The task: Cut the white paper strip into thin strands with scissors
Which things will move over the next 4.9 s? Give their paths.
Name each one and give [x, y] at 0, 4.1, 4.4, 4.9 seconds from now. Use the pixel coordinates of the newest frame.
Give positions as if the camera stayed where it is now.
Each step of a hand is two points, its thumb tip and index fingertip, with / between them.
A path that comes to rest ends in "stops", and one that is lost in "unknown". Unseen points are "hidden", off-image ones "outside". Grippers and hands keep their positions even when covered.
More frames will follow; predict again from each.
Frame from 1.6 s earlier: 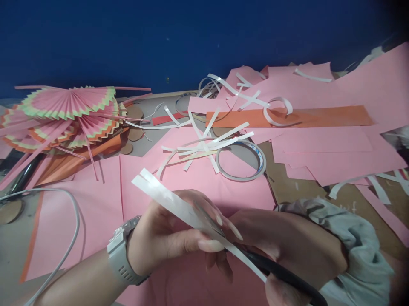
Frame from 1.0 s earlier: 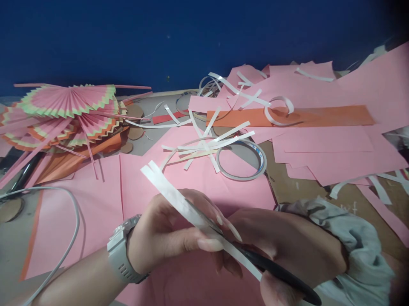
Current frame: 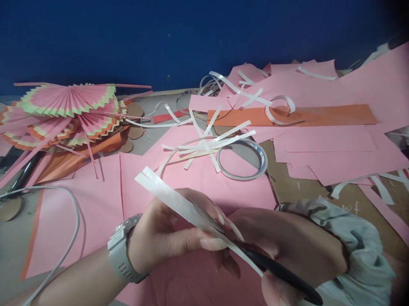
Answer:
white paper strip: [192, 214] [200, 215] stops
black-handled scissors: [253, 256] hidden [246, 251] [244, 251]
left hand: [220, 246]/[225, 221] [217, 232]/[220, 221] stops

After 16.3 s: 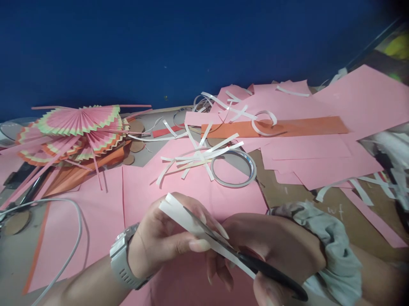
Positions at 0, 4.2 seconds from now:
black-handled scissors: [242, 257] [233, 251]
left hand: [206, 249]/[205, 224] [214, 253]/[207, 225]
right hand: outside/[227, 293] outside/[234, 281]

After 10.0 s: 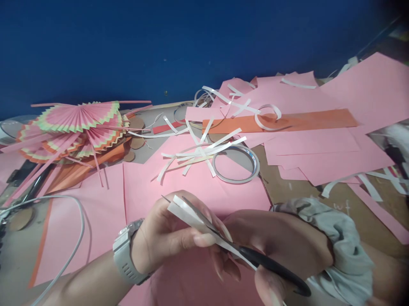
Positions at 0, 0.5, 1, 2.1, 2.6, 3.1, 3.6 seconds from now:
left hand: [210, 242]/[210, 225] [211, 241]/[211, 222] [212, 237]/[209, 220] [212, 236]/[213, 223] [216, 232]/[207, 225] [216, 231]/[209, 225] [214, 235]/[215, 224]

